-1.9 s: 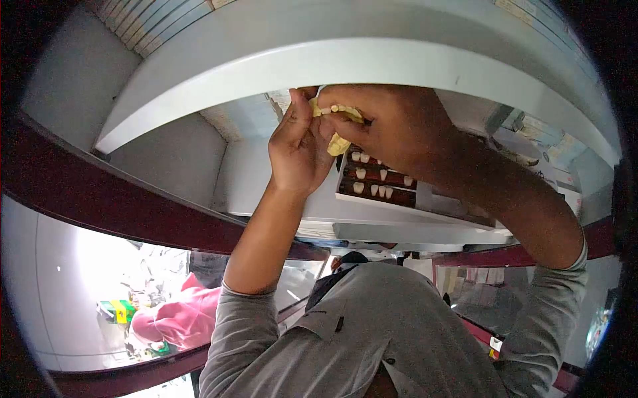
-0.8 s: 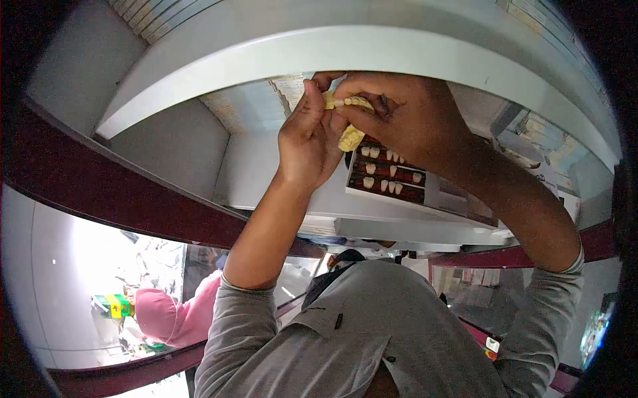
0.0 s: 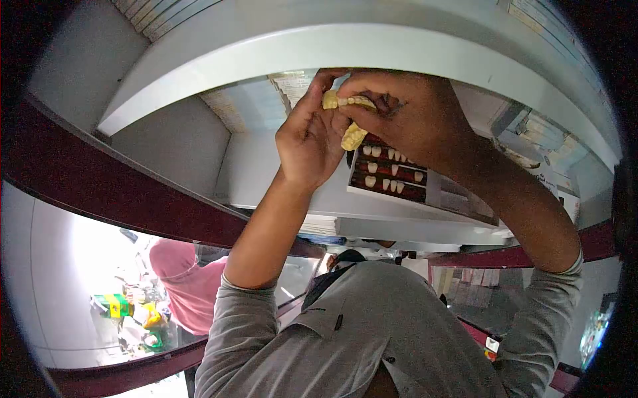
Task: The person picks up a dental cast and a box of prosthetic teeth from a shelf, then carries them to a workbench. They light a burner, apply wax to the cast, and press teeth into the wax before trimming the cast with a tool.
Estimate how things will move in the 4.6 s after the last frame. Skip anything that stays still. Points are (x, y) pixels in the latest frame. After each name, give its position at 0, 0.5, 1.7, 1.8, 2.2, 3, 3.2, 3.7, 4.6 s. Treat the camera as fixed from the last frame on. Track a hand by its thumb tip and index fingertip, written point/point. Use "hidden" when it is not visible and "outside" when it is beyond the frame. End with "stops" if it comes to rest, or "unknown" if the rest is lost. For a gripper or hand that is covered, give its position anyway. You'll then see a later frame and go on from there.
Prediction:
yellow dental cast: (356, 108) (356, 108) (333, 112) (324, 117) (293, 158) (307, 166) (309, 165) (310, 163) (309, 193)
flat box of prosthetic teeth: (423, 179) (423, 179) (423, 179) (438, 160) (432, 169) outside hidden hidden hidden
left hand: (309, 86)/(346, 66) (330, 101)/(351, 70) (302, 97)/(326, 72) (290, 103)/(313, 77) (262, 150)/(277, 123) (290, 152)/(292, 125) (295, 153)/(296, 127) (293, 147)/(296, 126) (290, 181)/(292, 155)
right hand: (349, 113)/(343, 91) (351, 119)/(352, 98) (504, 132)/(529, 109) (503, 138)/(527, 109) (493, 233)/(490, 166) (539, 379)/(546, 376) unknown

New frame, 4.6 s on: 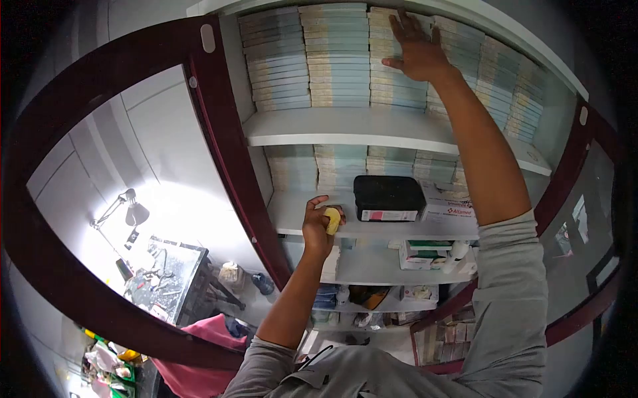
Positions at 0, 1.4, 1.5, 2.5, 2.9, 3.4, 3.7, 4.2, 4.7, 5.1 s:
yellow dental cast: (333, 219) (380, 353) (385, 364) hidden hidden hidden hidden hidden hidden hidden
left hand: (324, 209)/(324, 197) (361, 361)/(374, 334) (366, 370)/(378, 346) unknown
right hand: (390, 53)/(391, 16) (443, 311)/(421, 293) (420, 341)/(408, 320) unknown

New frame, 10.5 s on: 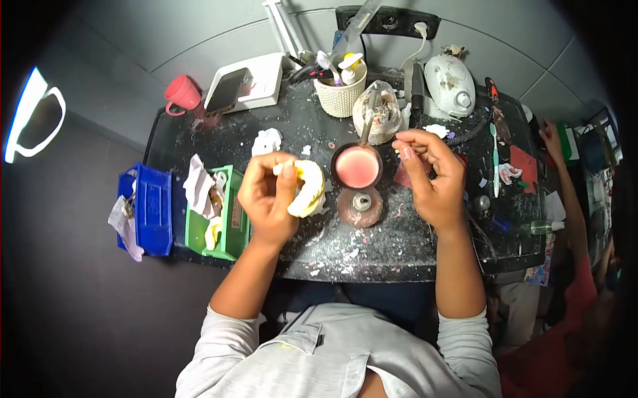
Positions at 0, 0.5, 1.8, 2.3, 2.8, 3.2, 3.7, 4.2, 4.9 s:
yellow dental cast: (309, 185) (313, 179) (297, 165) stops
left hand: (288, 163)/(288, 162) (293, 151)/(301, 153) (283, 145)/(302, 146) (285, 145)/(303, 147) (281, 143)/(302, 146) (287, 148)/(304, 147) (279, 142)/(300, 145) stops
right hand: (406, 147)/(402, 137) (398, 173)/(391, 157) (371, 187)/(371, 162) (371, 186)/(370, 163) (378, 188)/(366, 167) (377, 189)/(366, 167) (383, 189)/(367, 169) (382, 187)/(367, 172) (378, 186)/(367, 168)

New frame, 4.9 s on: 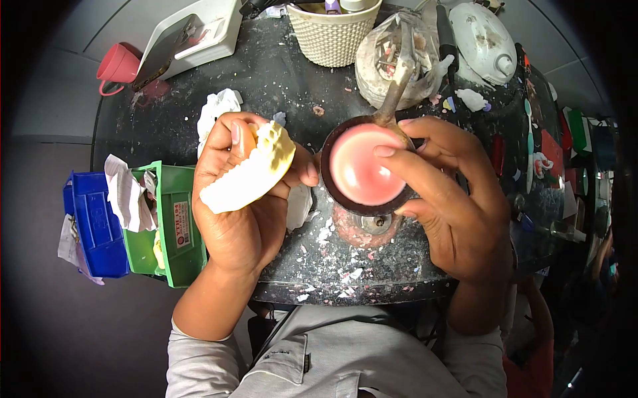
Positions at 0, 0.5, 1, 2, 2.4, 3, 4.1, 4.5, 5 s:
left hand: (218, 129)/(260, 124) (233, 139)/(264, 126) (220, 129)/(261, 124) (228, 132)/(262, 127) (227, 132)/(262, 128) (237, 142)/(272, 128) (235, 142)/(271, 129) (238, 150)/(271, 129) (235, 141)/(273, 130)
right hand: (408, 197)/(393, 166) (405, 201)/(393, 163) (412, 194)/(387, 174) (411, 190)/(386, 180) (413, 193)/(387, 178) (395, 209)/(400, 150) (403, 197)/(396, 142) (411, 194)/(388, 159) (413, 193)/(382, 162)

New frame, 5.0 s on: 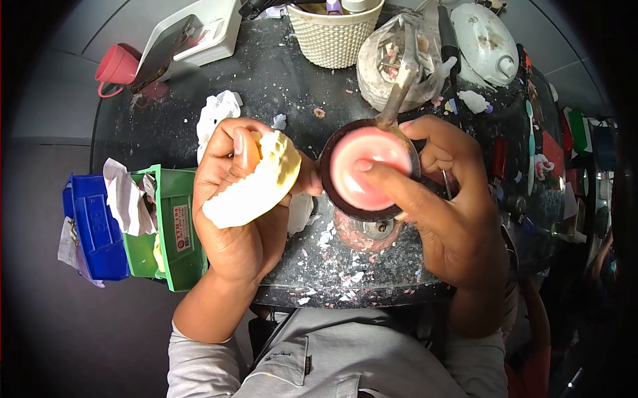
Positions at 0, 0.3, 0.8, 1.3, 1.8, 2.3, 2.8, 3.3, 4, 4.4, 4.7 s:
left hand: (235, 148)/(273, 135) (234, 146)/(274, 136) (232, 145)/(272, 135) (232, 146)/(273, 134) (227, 141)/(269, 132) (226, 141)/(261, 140) (220, 138)/(258, 136) (217, 135)/(257, 135) (221, 139)/(260, 136) (219, 139)/(260, 135) (216, 140)/(256, 135)
right hand: (415, 198)/(385, 167) (416, 201)/(382, 170) (402, 201)/(393, 170) (408, 200)/(394, 174) (398, 211)/(417, 159) (403, 217)/(405, 188) (403, 214)/(403, 189) (421, 210)/(396, 191) (426, 210)/(381, 194) (407, 213)/(403, 176) (397, 221)/(410, 168)

